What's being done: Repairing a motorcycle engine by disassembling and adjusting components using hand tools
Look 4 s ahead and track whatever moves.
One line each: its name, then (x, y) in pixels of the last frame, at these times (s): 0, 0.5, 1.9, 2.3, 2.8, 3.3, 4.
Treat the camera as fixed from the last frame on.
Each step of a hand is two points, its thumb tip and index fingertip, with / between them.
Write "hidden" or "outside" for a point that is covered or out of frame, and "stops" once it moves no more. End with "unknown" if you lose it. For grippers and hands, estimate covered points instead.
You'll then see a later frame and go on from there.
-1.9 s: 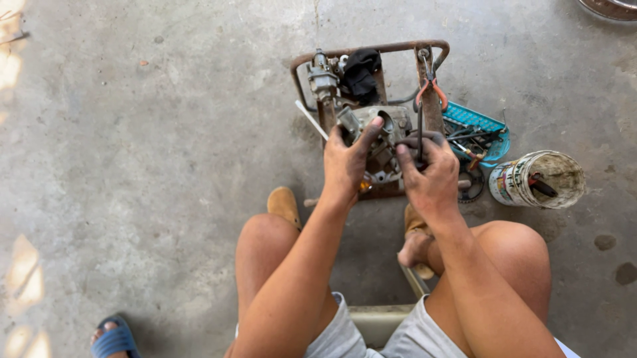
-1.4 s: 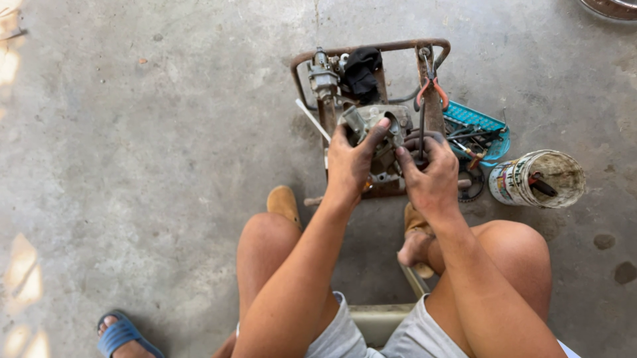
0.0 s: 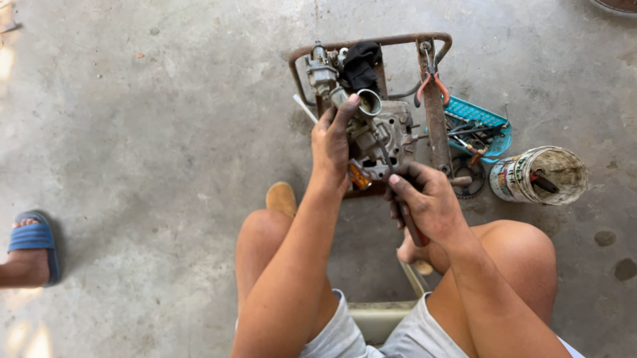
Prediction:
grey metal carburetor: (358, 115) (363, 117) (371, 119) (372, 121) (375, 121) (377, 123) (370, 120)
red-handled screwdriver: (400, 191) (397, 175) (400, 202) stops
left hand: (356, 96)/(354, 104) (376, 102)/(359, 103) (384, 107)/(365, 106) (387, 108)/(367, 106) (388, 110)/(369, 110) (389, 113)/(369, 112) (384, 108)/(366, 107)
right hand: (395, 177)/(387, 184) (393, 177)/(400, 187) (397, 165)/(388, 174) stops

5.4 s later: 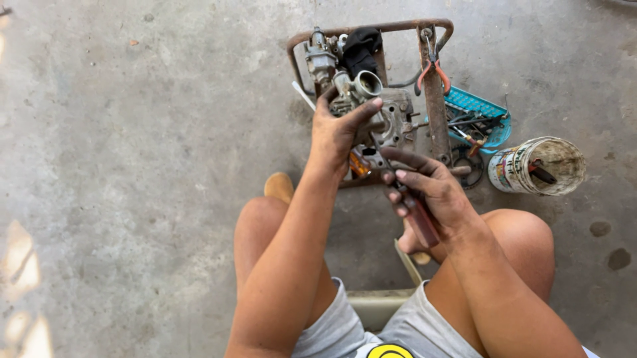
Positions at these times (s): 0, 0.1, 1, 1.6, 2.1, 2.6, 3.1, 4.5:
grey metal carburetor: (358, 99) (359, 102) (377, 106) (369, 110) (348, 112) (354, 111) (349, 107) (367, 118)
red-handled screwdriver: (408, 197) (408, 197) (410, 157) (402, 170) (405, 133) (385, 133) (382, 143) (426, 121)
left hand: (389, 102)/(345, 90) (384, 102)/(343, 90) (396, 115)/(367, 98) (370, 99)/(370, 95) (350, 99)/(346, 102) (356, 91)/(347, 97) (351, 84)/(347, 92) (379, 98)/(361, 101)
right hand: (402, 175)/(388, 153) (403, 174)/(394, 140) (387, 146)/(392, 155) (392, 135)/(393, 159) (385, 146)/(389, 143) (379, 150)/(382, 150) (376, 155)/(386, 158) (391, 126)/(395, 122)

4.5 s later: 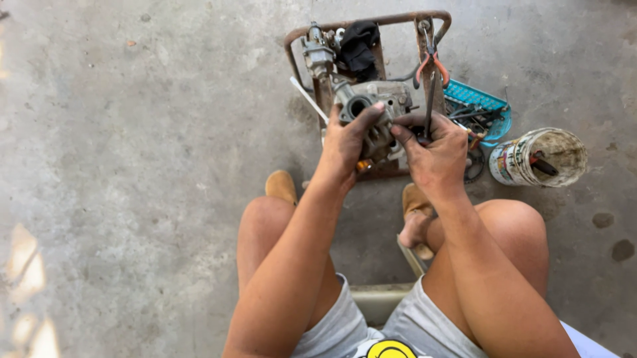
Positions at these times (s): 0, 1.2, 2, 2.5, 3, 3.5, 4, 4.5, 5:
grey metal carburetor: (368, 121) (370, 123) (370, 120) (349, 100) (348, 100) (348, 99) (352, 101) (356, 103) (357, 104)
red-handled screwdriver: (428, 124) (415, 119) (416, 106) (393, 173) (392, 172) (395, 175) stops
left hand: (381, 102)/(362, 104) (388, 100)/(364, 101) (390, 103)/(369, 104) (376, 99)/(353, 95) (377, 99)/(354, 92) (382, 104)/(357, 94) (385, 106)/(359, 92) (382, 100)/(359, 86) (382, 100)/(361, 86)
right hand: (393, 130)/(397, 126) (398, 117)/(401, 128) (413, 112)/(408, 117) (382, 155)/(384, 166) (384, 149)/(381, 147) (387, 147)/(381, 150) (384, 146)/(383, 149) stops

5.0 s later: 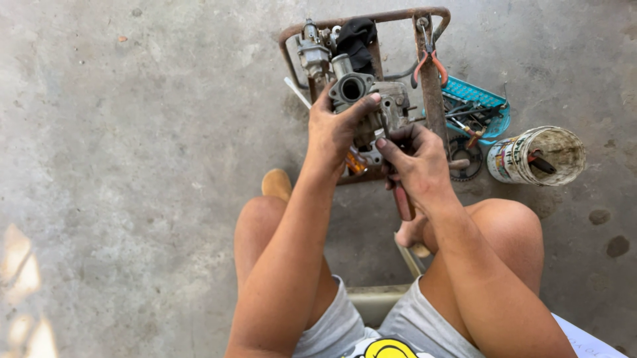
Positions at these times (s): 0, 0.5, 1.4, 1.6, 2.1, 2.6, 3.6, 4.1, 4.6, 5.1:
grey metal carburetor: (356, 101) (358, 102) (357, 101) (358, 102) (369, 106) (355, 99) (357, 99) (362, 98) (350, 99) (346, 97)
red-handled screwdriver: (395, 177) (396, 179) (392, 177) (397, 176) (405, 168) (397, 173) (393, 137) (401, 176) stops
left hand: (382, 98)/(360, 83) (385, 101)/(361, 81) (383, 102)/(360, 83) (385, 101)/(361, 82) (393, 111)/(367, 88) (385, 99)/(363, 88) (389, 104)/(356, 78) (395, 104)/(366, 79) (379, 100)/(354, 87) (377, 106)/(345, 89)
right hand: (383, 144)/(387, 144) (384, 139)/(387, 141) (390, 141)/(389, 145) (394, 137)/(385, 144) (395, 136)/(402, 138) (392, 138)/(389, 146) (394, 140)/(393, 142) (399, 137)/(386, 147) (387, 167)/(388, 136) (386, 166)/(385, 131)

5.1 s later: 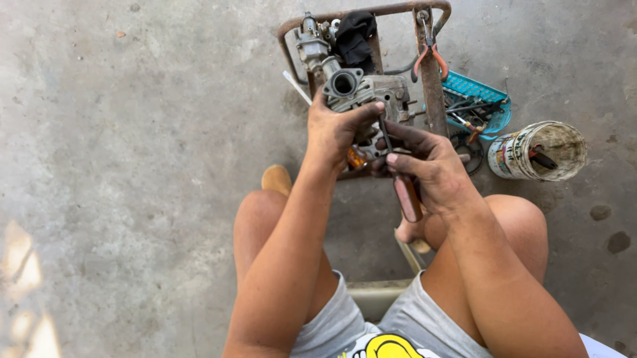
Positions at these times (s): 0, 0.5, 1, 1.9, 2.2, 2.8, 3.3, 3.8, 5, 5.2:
grey metal carburetor: (346, 94) (314, 81) (325, 84) (346, 110) (348, 110) (345, 109) (336, 105) (340, 106) stops
red-handled screwdriver: (397, 173) (383, 144) (391, 151) (403, 179) (407, 178) (401, 178) (397, 167) (391, 175) stops
left hand: (378, 104)/(346, 87) (342, 84)/(317, 74) (344, 76)/(331, 74) (369, 106)/(342, 99) (373, 107)/(347, 100) (368, 106)/(344, 102) (354, 96)/(333, 99) (364, 96)/(343, 96) (367, 97)/(350, 97) (368, 96)/(349, 96)
right hand: (387, 164)/(385, 129) (383, 171)/(386, 126) (415, 153)/(394, 154) (408, 207)/(411, 177) (434, 174)/(416, 195) (415, 176)/(400, 187) (385, 196)/(397, 157) (384, 193)/(391, 164) (395, 186)/(391, 174) (399, 185)/(393, 175)

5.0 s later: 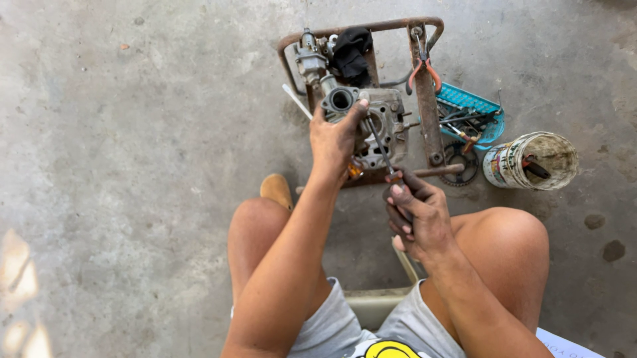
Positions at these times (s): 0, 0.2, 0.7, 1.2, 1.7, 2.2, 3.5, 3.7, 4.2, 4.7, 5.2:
grey metal carburetor: (344, 109) (345, 110) (333, 112) (366, 120) (378, 114) (370, 112) (378, 116) (368, 117) (361, 115) stops
red-handled screwdriver: (392, 177) (392, 177) (399, 170) (407, 139) (408, 137) (413, 138) (407, 151) (408, 149) (379, 181) (377, 181) (384, 189)
left hand: (366, 102)/(350, 103) (367, 102)/(349, 102) (341, 97)/(330, 104) (350, 96)/(361, 102) (372, 108)/(362, 92) (390, 110)/(352, 93) (355, 88)/(382, 102) (342, 84)/(361, 96) (336, 85)/(358, 95) (334, 84)/(355, 93) (335, 81)/(355, 90)
right hand: (394, 188)/(390, 176) (397, 186)/(392, 178) (402, 182)/(396, 167) (366, 156)/(401, 135) (366, 150)/(409, 132) (374, 142)/(402, 135) (386, 149)/(394, 145) (394, 152)/(395, 151) (379, 186)/(369, 190) (379, 189)/(367, 195) (387, 183)/(374, 189)

